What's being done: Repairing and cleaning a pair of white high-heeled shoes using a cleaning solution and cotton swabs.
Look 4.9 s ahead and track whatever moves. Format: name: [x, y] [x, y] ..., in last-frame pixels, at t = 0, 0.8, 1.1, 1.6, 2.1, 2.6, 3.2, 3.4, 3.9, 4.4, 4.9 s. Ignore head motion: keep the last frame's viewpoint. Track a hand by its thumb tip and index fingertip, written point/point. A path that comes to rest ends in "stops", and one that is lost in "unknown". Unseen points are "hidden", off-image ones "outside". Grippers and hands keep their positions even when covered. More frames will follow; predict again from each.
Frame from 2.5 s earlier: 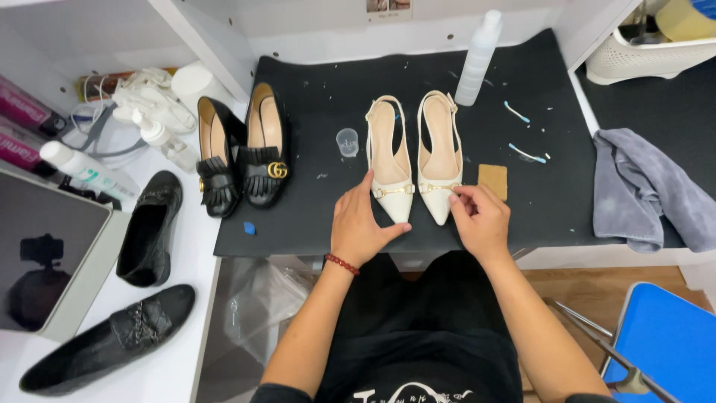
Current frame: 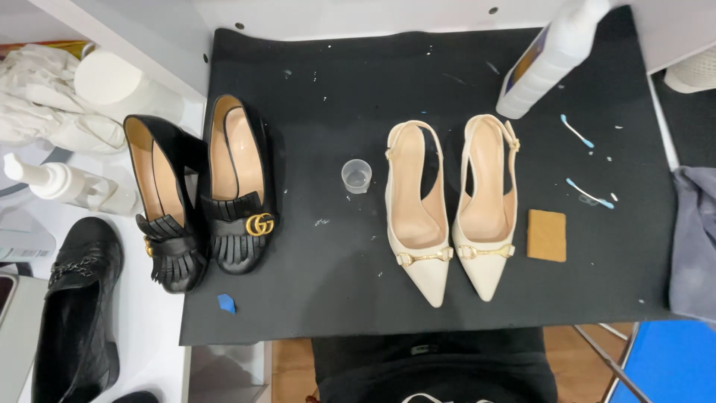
white slingback shoe: [486, 210] [486, 210] [486, 210] [494, 188] [515, 177] [520, 164] [524, 164] [521, 164] [528, 163] [526, 165] [552, 146]
white slingback shoe: [418, 215] [418, 215] [418, 215] [418, 215] [418, 215] [418, 215] [418, 215] [418, 215] [418, 215] [418, 215] [403, 209]
left hand: [314, 376]/[322, 366] [414, 270]/[409, 266] [397, 252]/[408, 241] [495, 286]/[500, 246] [517, 261]/[514, 220] [477, 234]/[486, 201] [466, 224]/[480, 189] [469, 220]/[477, 189] [460, 213]/[468, 183] [458, 209]/[469, 181] [422, 249]/[437, 216]
right hand: [530, 380]/[527, 376] [574, 254]/[582, 248] [541, 213]/[526, 198] [523, 251]/[530, 227] [529, 236]/[534, 207] [516, 216]/[529, 194] [518, 222]/[529, 181] [518, 220]/[532, 177] [518, 223]/[539, 176] [518, 224]/[534, 172] [546, 195]/[576, 155]

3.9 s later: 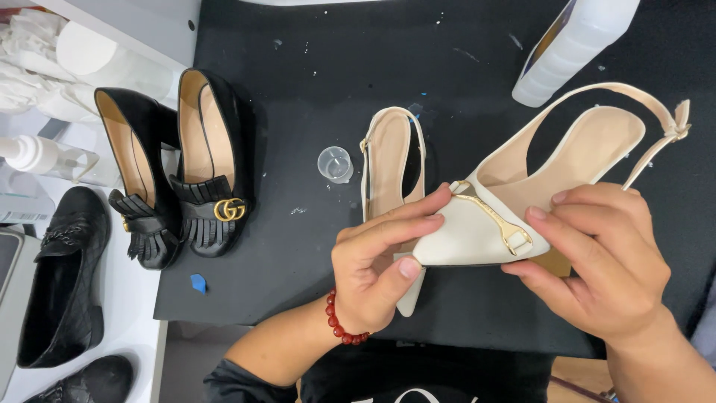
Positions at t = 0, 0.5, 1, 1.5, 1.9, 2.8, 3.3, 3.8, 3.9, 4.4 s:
white slingback shoe: [535, 185] [532, 187] [575, 175] [571, 190] [593, 194] [478, 214] [487, 229] stops
white slingback shoe: [394, 196] [394, 196] [395, 221] [423, 208] [422, 202] [370, 93] [377, 100] stops
small clear plastic cup: [335, 165] [335, 165] [335, 165] [335, 165] [335, 165] [335, 165] [354, 193] [373, 220] [378, 224] [384, 246]
blue-tipped cotton swab: [630, 223] [630, 223] [630, 223] [630, 223] [630, 223] [630, 223] [630, 223] [630, 223] [630, 223] [616, 206]
left hand: [416, 260]/[436, 219] [417, 252]/[438, 215] [382, 282]/[401, 247] [393, 261]/[434, 255] [396, 251]/[434, 240] [387, 135]/[399, 100] [347, 209]/[352, 182] [377, 244]/[390, 192] [379, 246]/[394, 189] [378, 246]/[389, 187]
right hand: [501, 265]/[533, 215] [501, 267]/[527, 209] [544, 234]/[589, 191] [548, 235]/[595, 202] [555, 240]/[607, 202] [487, 275]/[483, 252] [501, 257]/[507, 229] [693, 160]/[711, 147] [649, 192]/[662, 177] [619, 215]/[600, 189]

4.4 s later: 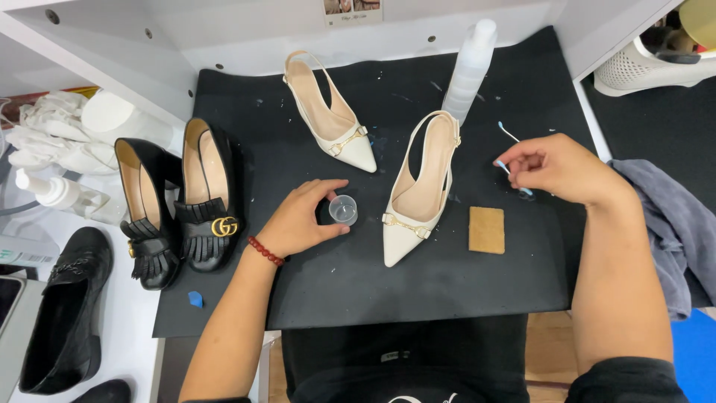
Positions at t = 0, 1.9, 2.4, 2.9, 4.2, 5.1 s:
small clear plastic cup: [342, 209] [342, 209] [342, 209] [342, 209] [364, 223] [373, 222]
blue-tipped cotton swab: [512, 178] hidden hidden hidden [551, 183] [551, 183]
blue-tipped cotton swab: hidden hidden hidden outside [419, 213] [391, 226]
left hand: [344, 233]/[346, 184] outside unknown
right hand: [518, 186]/[502, 170] [495, 157]/[502, 141] [492, 163]/[498, 147] [487, 162]/[492, 146] [425, 215]/[429, 190] [394, 230]/[401, 218]

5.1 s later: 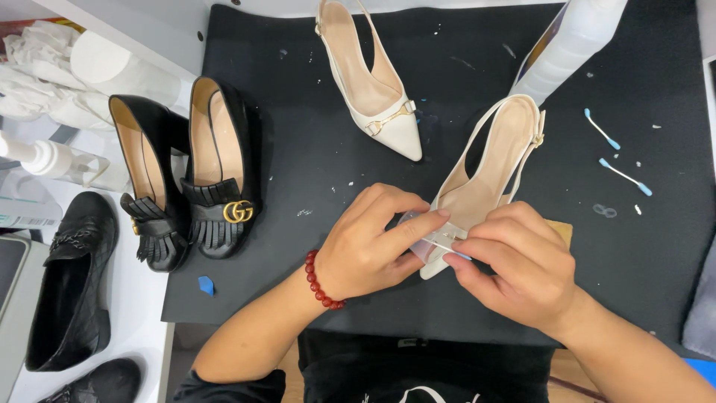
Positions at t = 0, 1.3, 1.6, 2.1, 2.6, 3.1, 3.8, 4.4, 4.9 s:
white slingback shoe: [483, 181] [483, 181] [483, 181] [483, 181] [486, 223] [476, 215] [413, 294] [401, 274] [396, 279]
small clear plastic cup: [423, 235] [434, 248] [414, 218] [378, 201] [369, 188] stops
blue-tipped cotton swab: [447, 249] [460, 258] [509, 235] [547, 179] [598, 158] [623, 233] [533, 195] [503, 227] [476, 242]
left hand: [422, 246]/[446, 216] [438, 263]/[451, 226] [421, 237]/[426, 200] [382, 241]/[406, 178] [432, 260]/[470, 247] [484, 267]/[480, 220] [372, 235]/[430, 216] [382, 246]/[441, 223] [382, 261]/[440, 234]
right hand: [450, 251]/[465, 242] [449, 259]/[461, 248] [496, 238]/[508, 235] [556, 173]/[548, 178] [624, 149]/[603, 161] [675, 232]/[634, 230] [543, 198]/[528, 172] [492, 227]/[500, 204] [455, 250]/[473, 220]

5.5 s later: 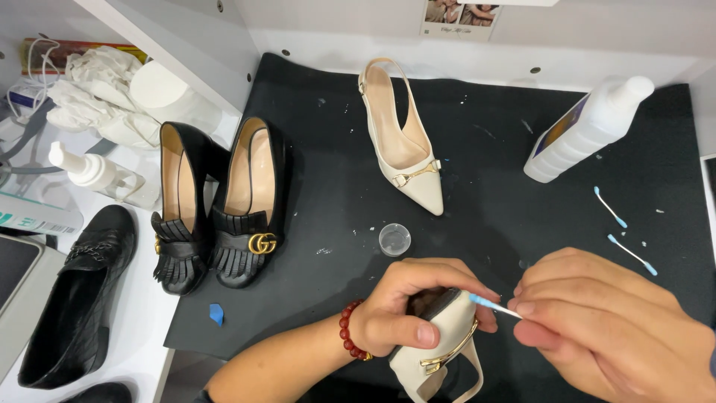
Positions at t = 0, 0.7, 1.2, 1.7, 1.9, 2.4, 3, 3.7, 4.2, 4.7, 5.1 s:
white slingback shoe: [439, 347] [442, 344] [442, 342] [447, 338] [452, 339] [458, 336] [457, 338] [447, 339] stops
blue-tipped cotton swab: [515, 313] [511, 312] [514, 300] [500, 299] [502, 303] [506, 297] [499, 317] [488, 322] [488, 315] stops
left hand: [431, 331]/[483, 302] [443, 343]/[485, 290] [445, 341]/[486, 280] [454, 356]/[483, 276] [463, 370]/[484, 273] [470, 380]/[483, 269] [468, 378]/[483, 269] [452, 353]/[482, 271] [448, 346]/[479, 265] [446, 347]/[478, 264] [444, 356]/[484, 266]
right hand: [508, 324]/[527, 297] [501, 327]/[527, 303] [512, 325]/[531, 299] [516, 311]/[521, 287] [517, 322]/[521, 295] [518, 320]/[527, 296] [516, 325]/[526, 300] [503, 330]/[512, 306] [500, 321]/[506, 301] [502, 323]/[507, 298] [506, 319]/[516, 301]

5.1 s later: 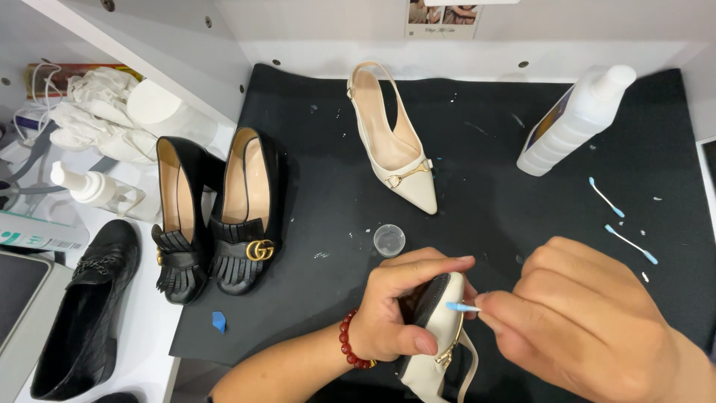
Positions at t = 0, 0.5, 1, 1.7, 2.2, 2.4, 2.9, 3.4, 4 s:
blue-tipped cotton swab: [473, 309] [476, 306] [474, 307] [461, 315] [465, 313] [465, 321] [465, 318] [485, 280] [475, 281]
left hand: [429, 351]/[471, 260] [428, 345]/[466, 261] [425, 343]/[467, 257] [418, 350]/[466, 251] [422, 354]/[466, 252] [426, 356]/[466, 251] [429, 363]/[469, 253] [423, 319]/[472, 258] [413, 302]/[474, 278]
right hand: [489, 312]/[495, 293] [485, 319]/[497, 293] [485, 320]/[492, 298] [481, 341]/[474, 308] [480, 339]/[478, 310] [480, 341]/[482, 313] [483, 338]/[482, 311] [499, 285]/[503, 270] [484, 285]/[496, 268]

